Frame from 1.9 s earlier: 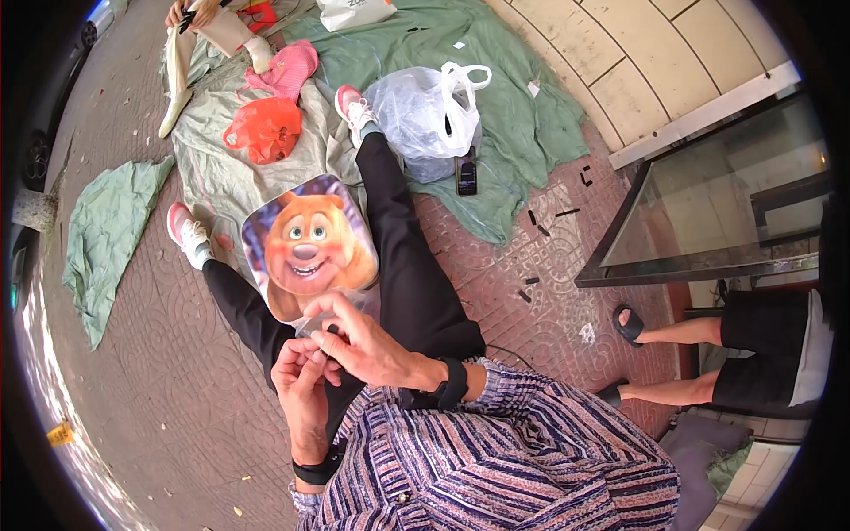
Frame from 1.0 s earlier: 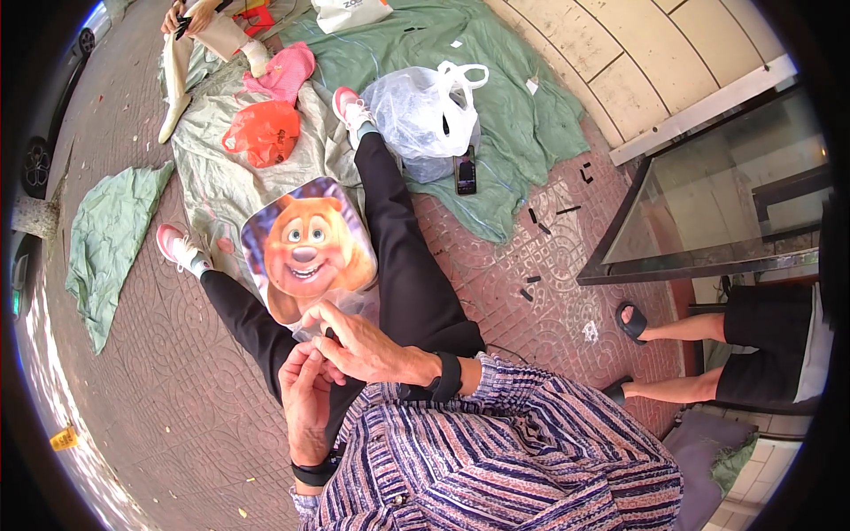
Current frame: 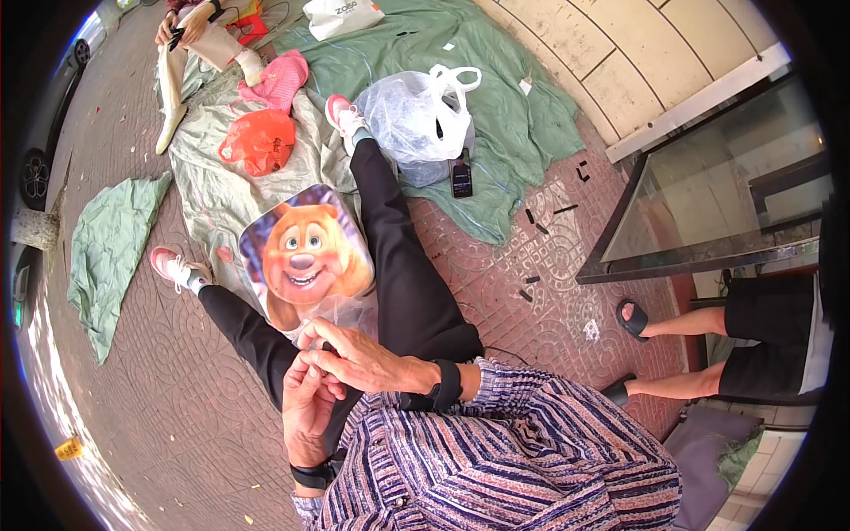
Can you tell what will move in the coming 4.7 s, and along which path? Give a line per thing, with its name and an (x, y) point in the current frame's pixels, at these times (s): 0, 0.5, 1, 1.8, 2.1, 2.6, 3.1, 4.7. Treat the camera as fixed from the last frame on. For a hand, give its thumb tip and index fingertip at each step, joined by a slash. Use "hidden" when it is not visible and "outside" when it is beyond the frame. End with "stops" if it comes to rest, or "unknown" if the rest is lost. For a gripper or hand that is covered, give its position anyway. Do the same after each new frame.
left hand: (312, 367)/(321, 360) (318, 365)/(325, 354) (321, 365)/(326, 349) (328, 364)/(328, 351) (318, 363)/(319, 357) (327, 351)/(332, 343) (329, 357)/(330, 349) (331, 361)/(331, 358)
right hand: (311, 353)/(307, 340) (314, 351)/(311, 340) (318, 356)/(318, 348) (319, 356)/(317, 349) (314, 356)/(310, 345) (333, 327)/(324, 314) (328, 334)/(318, 319) (323, 343)/(316, 327)

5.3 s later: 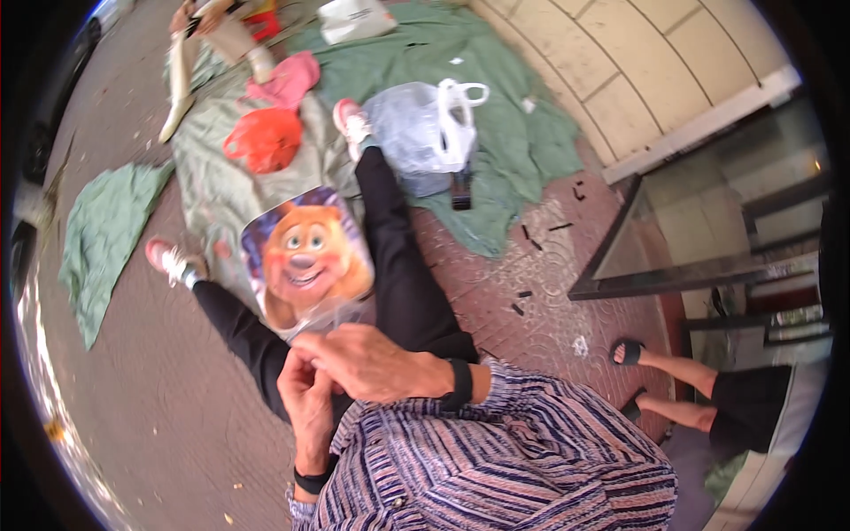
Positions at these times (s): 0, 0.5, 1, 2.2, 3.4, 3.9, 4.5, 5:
left hand: (330, 355)/(327, 354) (339, 360)/(339, 357) (334, 356)/(340, 358) (325, 353)/(328, 345) (327, 352)/(335, 344) (334, 345)/(337, 336) (333, 353)/(331, 344) (316, 351)/(318, 347)
right hand: (326, 374)/(304, 344) (328, 370)/(310, 341) (325, 356)/(315, 322) (321, 353)/(320, 322) (337, 329)/(345, 306) (347, 319)/(349, 310) (337, 326)/(347, 309) (327, 333)/(338, 312)

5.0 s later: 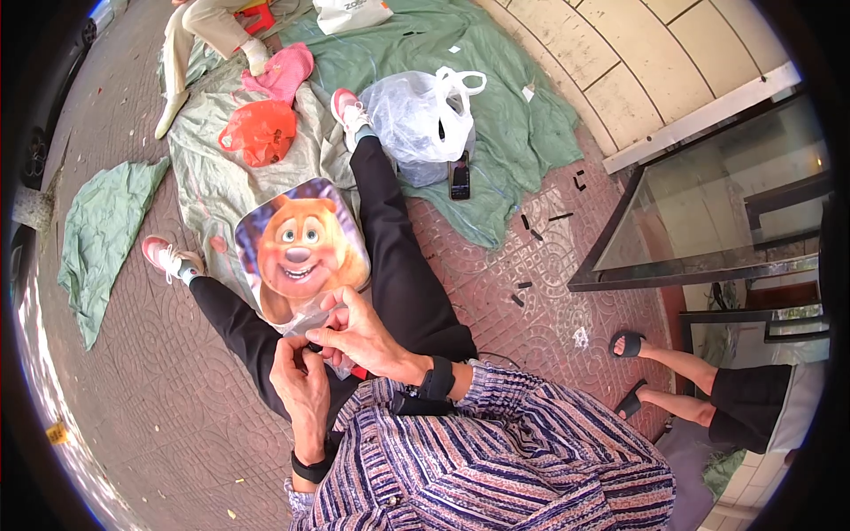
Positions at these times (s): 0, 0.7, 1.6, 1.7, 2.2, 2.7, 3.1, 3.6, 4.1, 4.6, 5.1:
left hand: (305, 348)/(307, 345) (314, 345)/(320, 346) (319, 350)/(321, 348) (318, 354)/(321, 349) (317, 358)/(320, 349) (319, 350)/(318, 345) (316, 346)/(321, 344) (319, 344)/(323, 336) (317, 348)/(322, 342) (313, 351)/(320, 341) (321, 348)/(325, 333)
right hand: (314, 331)/(325, 309) (315, 334)/(323, 316) (312, 340)/(321, 323) (311, 343)/(320, 326) (307, 341)/(321, 327) (306, 344)/(317, 329) (309, 339)/(319, 327) stops

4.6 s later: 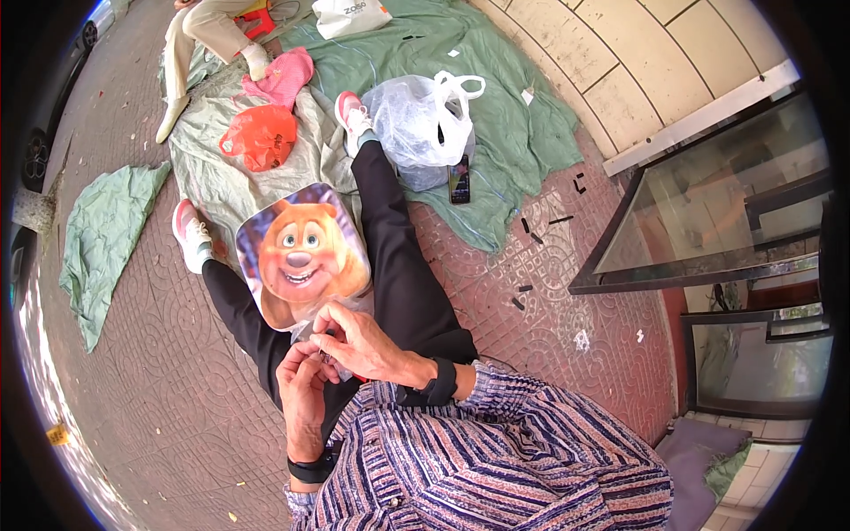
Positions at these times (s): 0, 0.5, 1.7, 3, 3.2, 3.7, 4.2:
small black plastic clip: (325, 344) (329, 349) hidden hidden hidden (324, 351) (277, 379)
left hand: (314, 355)/(321, 345) (323, 352)/(327, 337) (323, 348)/(324, 345) (323, 349)/(326, 348) (324, 349)/(326, 347) (315, 355)/(318, 347) (274, 379)/(277, 369)

